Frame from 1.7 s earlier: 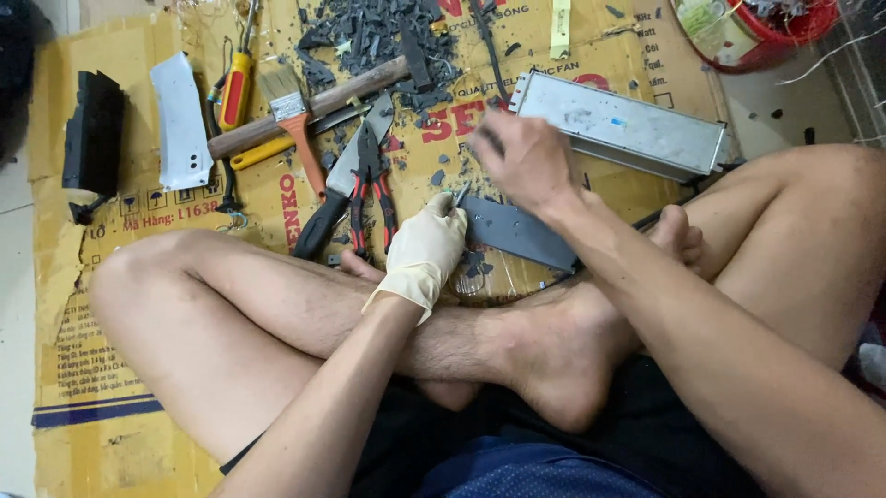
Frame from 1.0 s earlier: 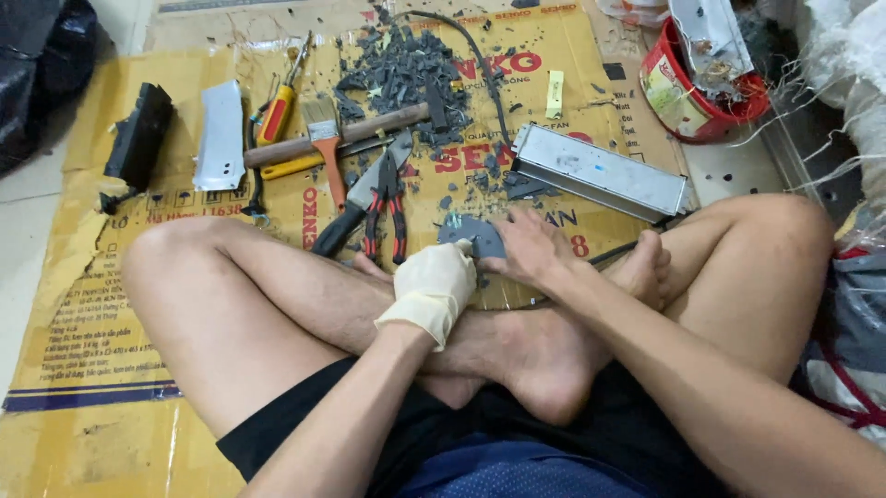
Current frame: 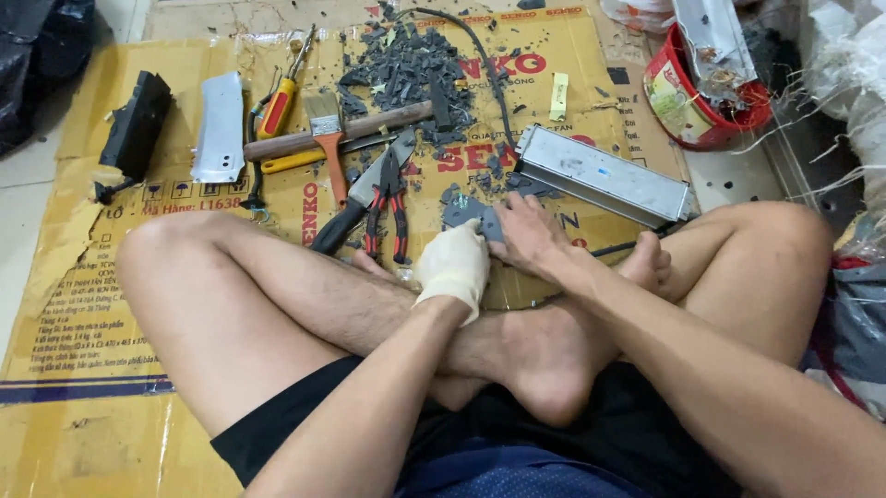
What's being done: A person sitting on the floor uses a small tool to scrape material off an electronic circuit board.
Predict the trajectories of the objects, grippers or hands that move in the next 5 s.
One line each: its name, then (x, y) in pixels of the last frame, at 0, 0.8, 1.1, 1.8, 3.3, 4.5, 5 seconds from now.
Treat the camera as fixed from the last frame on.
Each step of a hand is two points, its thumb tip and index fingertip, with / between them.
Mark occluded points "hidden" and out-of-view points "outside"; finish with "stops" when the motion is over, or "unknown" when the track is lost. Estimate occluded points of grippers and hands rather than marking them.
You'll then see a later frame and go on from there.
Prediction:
small metal scraping tool: (479, 224) (475, 223) (471, 225) (462, 232) (461, 222) hidden hidden
grey coated circuit board: (504, 227) (498, 230) (505, 237) (500, 238) (509, 242) (501, 241) (490, 244)
left hand: (474, 238)/(477, 232) (469, 228)/(482, 234) (461, 233)/(477, 234) (449, 248)/(459, 254) (451, 238)/(458, 240) (450, 240)/(457, 254) (433, 224)/(437, 234)
right hand: (493, 244)/(501, 215) (495, 246)/(499, 220) (486, 246)/(493, 221) (485, 228)/(494, 217) (487, 213)/(499, 218) (478, 255)/(487, 222) (471, 260)/(477, 222)

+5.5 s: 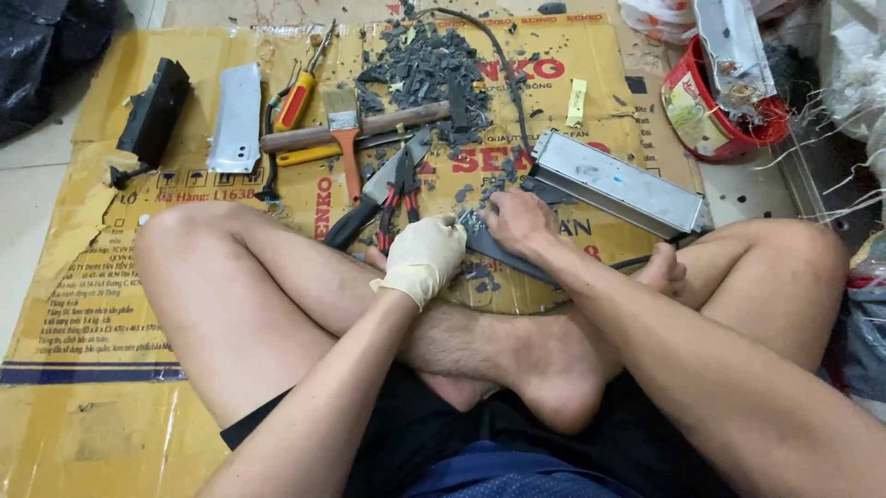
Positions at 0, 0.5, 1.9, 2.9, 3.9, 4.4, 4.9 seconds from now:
small metal scraping tool: (458, 221) (487, 239) stops
grey coated circuit board: (509, 249) (515, 244) (527, 244) (513, 244) stops
left hand: (457, 226)/(460, 223) (483, 246)/(486, 240) (491, 239)/(497, 243) (488, 253)/(491, 256) (493, 248)/(485, 246) (495, 254)/(497, 255) (491, 244)/(485, 242)
right hand: (481, 212)/(496, 215) (496, 256)/(517, 224) (508, 247)/(520, 223) (492, 261)/(515, 237) (495, 259)/(514, 233) (497, 252)/(518, 229) (492, 251)/(514, 225)

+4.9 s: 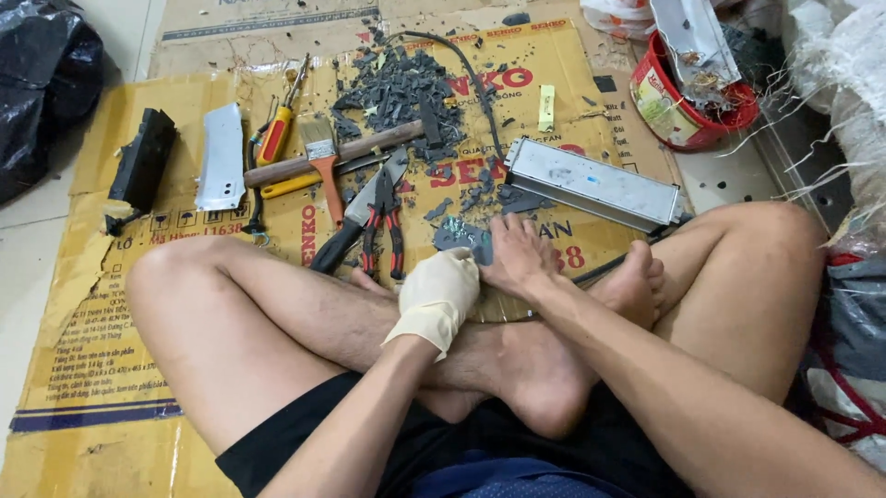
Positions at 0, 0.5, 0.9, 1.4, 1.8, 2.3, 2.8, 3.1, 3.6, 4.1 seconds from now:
small metal scraping tool: (471, 250) (442, 242) hidden hidden hidden hidden hidden hidden hidden (440, 246)
left hand: (468, 254)/(465, 253) (436, 251)/(444, 260) (435, 250)/(431, 263) (436, 252)/(443, 262) (444, 247)/(452, 252) (434, 259)/(440, 263) (450, 269)/(452, 278) (454, 261)/(453, 267) (448, 255)/(442, 257) (434, 258)/(442, 259)
right hand: (476, 260)/(496, 233) (468, 266)/(481, 233) (459, 261)/(462, 232) (464, 261)/(469, 228) (467, 260)/(468, 227) (460, 271)/(465, 232) (472, 272)/(467, 234) (470, 265)/(467, 229) (466, 264)/(469, 233) (458, 269)/(467, 229)

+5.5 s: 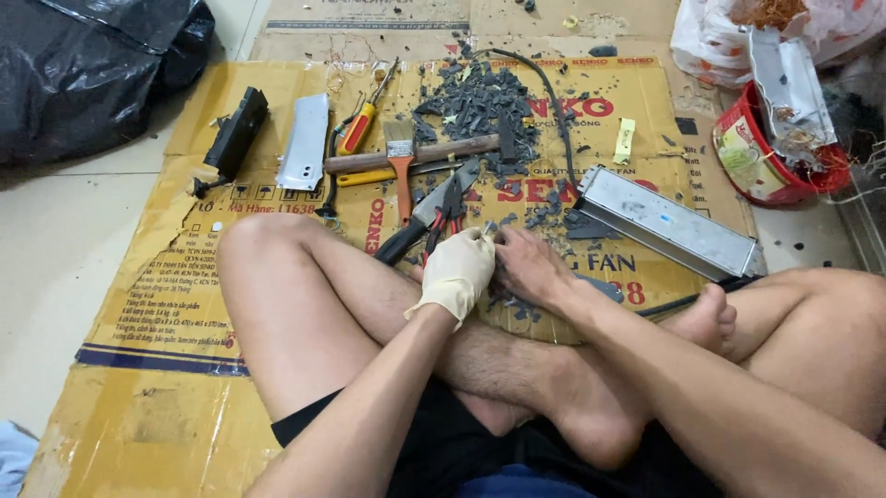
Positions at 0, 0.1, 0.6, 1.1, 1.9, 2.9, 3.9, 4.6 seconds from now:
small metal scraping tool: (487, 230) (486, 230) (484, 231) (482, 229) (492, 248) hidden (500, 248) (499, 250)
left hand: (485, 237)/(484, 237) (485, 239)/(484, 239) (485, 238)/(483, 236) (483, 239)/(481, 238) (484, 264)/(491, 267) (490, 262)/(492, 269) (497, 252)/(504, 253) (496, 256)/(500, 255)
right hand: (499, 268)/(497, 253) (495, 261)/(495, 253) (488, 258)/(494, 256) (498, 245)/(500, 251) (509, 276)/(517, 246) (508, 274)/(518, 249) (511, 277)/(517, 248) (507, 270)/(516, 241)

